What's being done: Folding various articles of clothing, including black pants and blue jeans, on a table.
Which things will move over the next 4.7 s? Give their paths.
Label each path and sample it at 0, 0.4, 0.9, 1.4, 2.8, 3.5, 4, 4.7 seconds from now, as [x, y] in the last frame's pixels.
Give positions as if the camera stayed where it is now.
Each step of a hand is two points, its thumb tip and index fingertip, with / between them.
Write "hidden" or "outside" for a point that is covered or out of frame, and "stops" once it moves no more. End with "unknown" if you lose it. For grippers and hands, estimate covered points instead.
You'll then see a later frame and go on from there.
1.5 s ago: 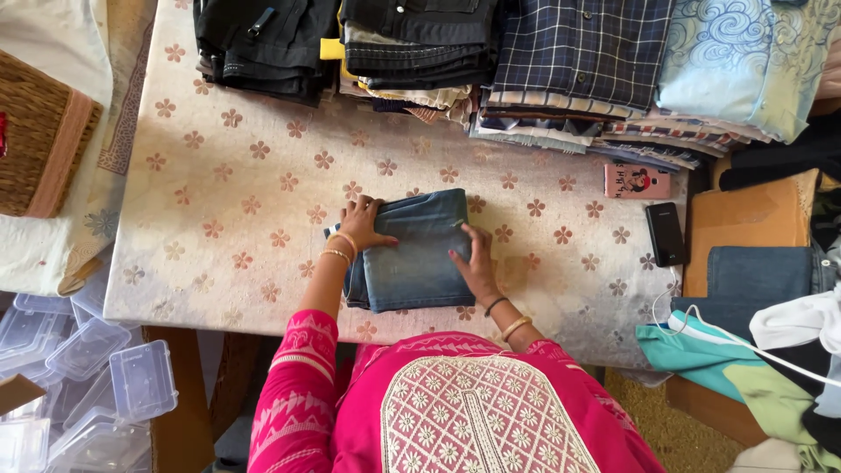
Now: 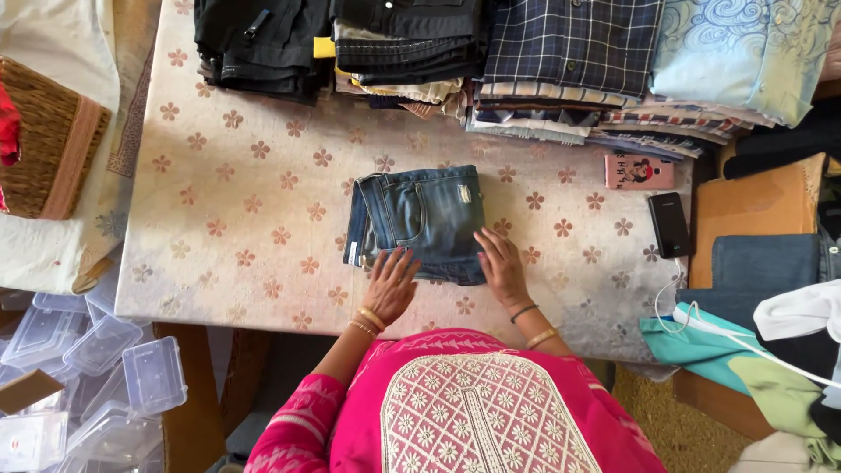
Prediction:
folded blue jeans: [415, 225] [415, 227] [419, 225] [422, 230] [342, 232] [342, 235] [337, 228] [297, 206]
left hand: [415, 285]/[417, 261] [424, 280]/[424, 246] [382, 261]/[351, 239] [386, 256]/[358, 266] [288, 247]/[262, 242] [362, 214]/[363, 178] [347, 204]/[334, 186] [272, 197]/[235, 180]
right hand: [480, 255]/[476, 236] [453, 264]/[459, 230] [493, 282]/[500, 253] [507, 278]/[507, 256] [508, 275]/[509, 261] stops

